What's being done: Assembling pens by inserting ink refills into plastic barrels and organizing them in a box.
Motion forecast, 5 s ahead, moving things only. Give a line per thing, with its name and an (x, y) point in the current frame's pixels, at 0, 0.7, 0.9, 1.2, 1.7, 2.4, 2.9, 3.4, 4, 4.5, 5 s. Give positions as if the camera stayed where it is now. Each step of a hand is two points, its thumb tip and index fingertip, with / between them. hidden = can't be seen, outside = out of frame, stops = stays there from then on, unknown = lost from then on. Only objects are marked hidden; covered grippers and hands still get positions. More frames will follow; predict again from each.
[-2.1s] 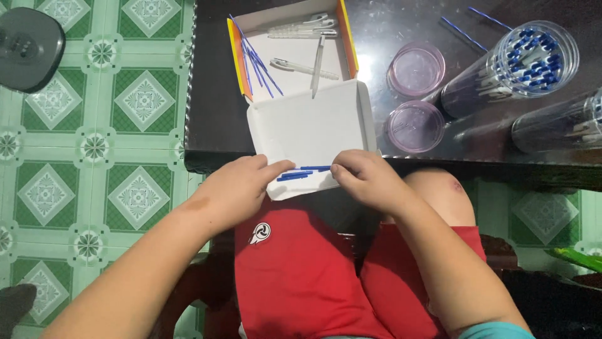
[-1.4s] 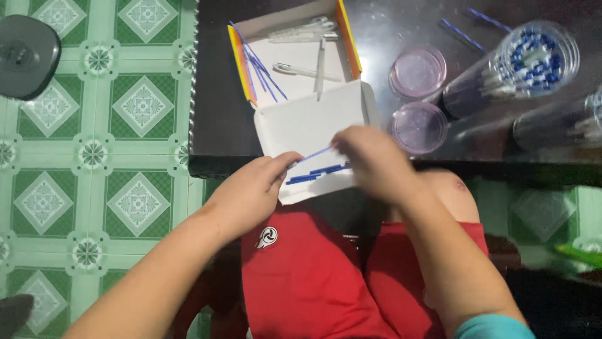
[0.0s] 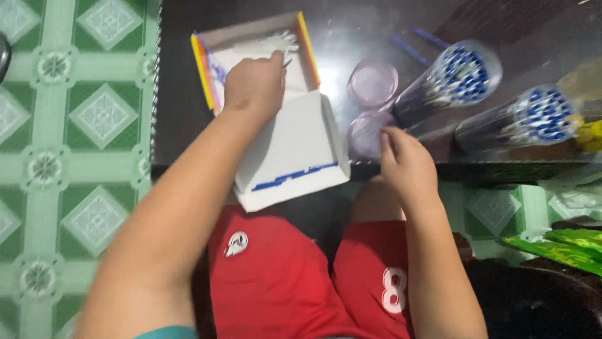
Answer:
clear pen barrel: (268, 73) (263, 56) stops
clear pen barrel: hidden hidden (474, 59) (330, 260) (256, 249) (214, 227) (228, 232) (224, 229) (209, 216) (177, 207) (203, 224)
blue ink refill: hidden hidden hidden hidden hidden hidden hidden hidden (264, 200) (254, 147) (243, 90)
blue pen cap: hidden hidden hidden (318, 246) (292, 240) (263, 211) (271, 221) (276, 197) (280, 174) hidden hidden
left hand: (277, 73)/(271, 74) outside (227, 117)/(229, 88) (307, 271)/(309, 214) (252, 264)/(265, 238) (236, 234)/(262, 210) (251, 241)/(270, 214) (244, 231)/(262, 221) (233, 210)/(248, 196) (198, 191)/(212, 175) (237, 230)/(246, 204)
right hand: (388, 135)/(385, 125) (455, 66)/(460, 68) (482, 59)/(485, 56) (351, 227)/(354, 217) (300, 234)/(306, 252) (270, 208)/(276, 210) (281, 213)/(268, 206) (268, 202)/(258, 196) (292, 176)/(287, 166) (281, 101)/(270, 98) (254, 186)/(234, 206)

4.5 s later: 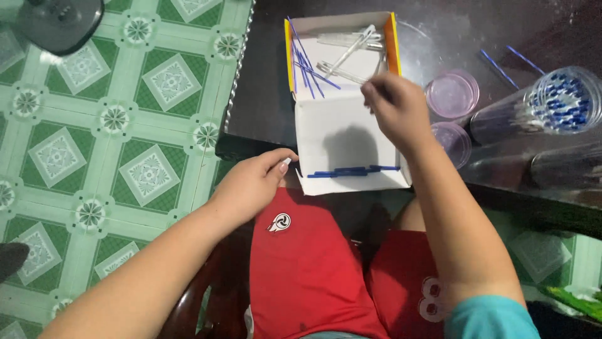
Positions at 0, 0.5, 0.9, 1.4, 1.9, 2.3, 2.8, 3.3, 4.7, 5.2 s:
clear pen barrel: (265, 179) (275, 201) (282, 221) (315, 161) (358, 56) (357, 71) stops
clear pen barrel: hidden hidden hidden hidden hidden hidden hidden outside (302, 214) (306, 219)
blue ink refill: (321, 139) (323, 83) (323, 83) (323, 83) (323, 83) (323, 83) (323, 83) (323, 83) hidden hidden
blue pen cap: hidden hidden hidden hidden hidden hidden hidden hidden (366, 220) (354, 215)
left hand: (286, 168)/(295, 157) (308, 213)/(320, 190) (307, 233)/(325, 208) (347, 154)/(339, 157) (380, 50)/(375, 36) (450, 117)/(459, 118) (448, 117)/(452, 120) (471, 137)/(466, 134) (315, 228)/(352, 214) (331, 226)/(347, 214)
right hand: (369, 99)/(360, 94) (330, 176)/(307, 190) (375, 201)/(369, 205) (547, 137)/(541, 131) (564, 88)/(565, 72) (565, 93)/(564, 83) (577, 97)/(558, 98) outside (368, 215)/(383, 235) (363, 222)/(353, 212)

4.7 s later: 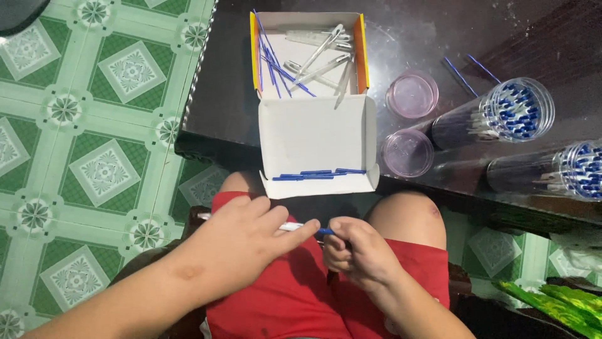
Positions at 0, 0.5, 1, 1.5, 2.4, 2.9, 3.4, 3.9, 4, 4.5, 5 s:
clear pen barrel: (259, 222) (262, 229) (251, 228) (264, 231) (260, 227) (259, 232) (244, 221) (246, 201) (245, 197) (232, 192) (233, 192)
blue ink refill: hidden hidden hidden hidden hidden hidden (310, 218) (305, 195) (303, 192) (287, 163) hidden
blue pen cap: (325, 231) (313, 226) (317, 229) (318, 229) (319, 228) (326, 223) (333, 218) (324, 162) (324, 162) hidden hidden
left hand: (272, 238)/(312, 223) (289, 236)/(308, 222) (275, 243)/(305, 221) (298, 236)/(306, 223) (300, 237)/(297, 233) (296, 253)/(308, 237) (270, 231)/(301, 211) (285, 203)/(296, 193) (282, 196)/(294, 187) (263, 174)/(272, 166) (261, 184)/(268, 167)
right hand: (330, 223)/(344, 244) (324, 232)/(313, 221) (322, 211)/(313, 211) (313, 231)/(312, 234) (319, 236)/(315, 221) (321, 236)/(336, 257) (348, 213)/(354, 237) (315, 199)/(312, 177) (312, 192)/(305, 187) (304, 141)/(306, 125) (286, 134)/(277, 126)

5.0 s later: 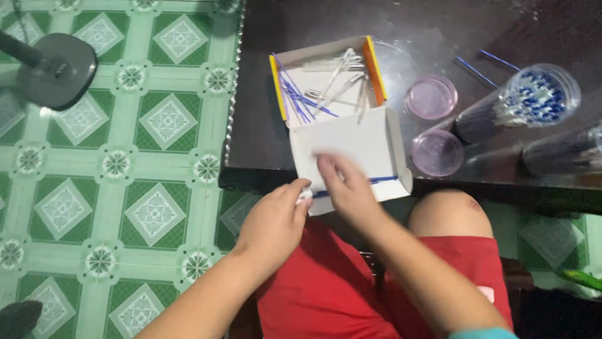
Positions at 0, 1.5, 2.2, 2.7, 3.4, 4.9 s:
clear pen barrel: (280, 213) (363, 75) (354, 95) stops
clear pen barrel: hidden hidden hidden (378, 256) (304, 216) (270, 187)
blue pen cap: hidden hidden hidden (385, 258) (390, 234) hidden
left hand: (306, 202)/(308, 186) (383, 73)/(377, 70) (442, 186)/(440, 160) (373, 269)/(366, 255) (330, 236)/(346, 224) (306, 181)/(309, 173)
right hand: (320, 155)/(310, 149) (541, 94)/(555, 104) (579, 89)/(590, 79) (403, 257)/(402, 253) (402, 236)/(418, 255) (308, 147)/(295, 152)

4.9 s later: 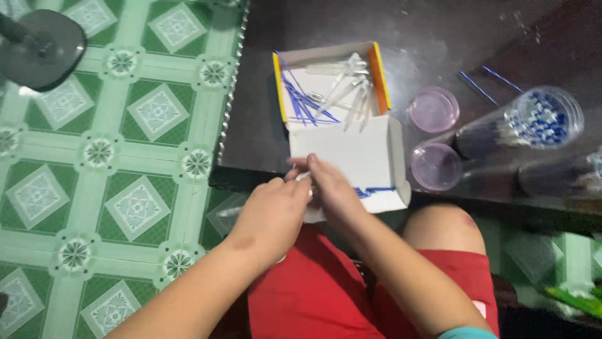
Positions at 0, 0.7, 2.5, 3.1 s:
clear pen barrel: (265, 200) (337, 147) (399, 96) (399, 96)
clear pen with blue refill: hidden hidden outside (344, 233)
left hand: (304, 195)/(307, 186) (351, 142)/(346, 137) (372, 256)/(408, 245) (344, 244)/(345, 237)
right hand: (307, 158)/(293, 160) (432, 187)/(428, 171) outside (366, 239)/(355, 231)

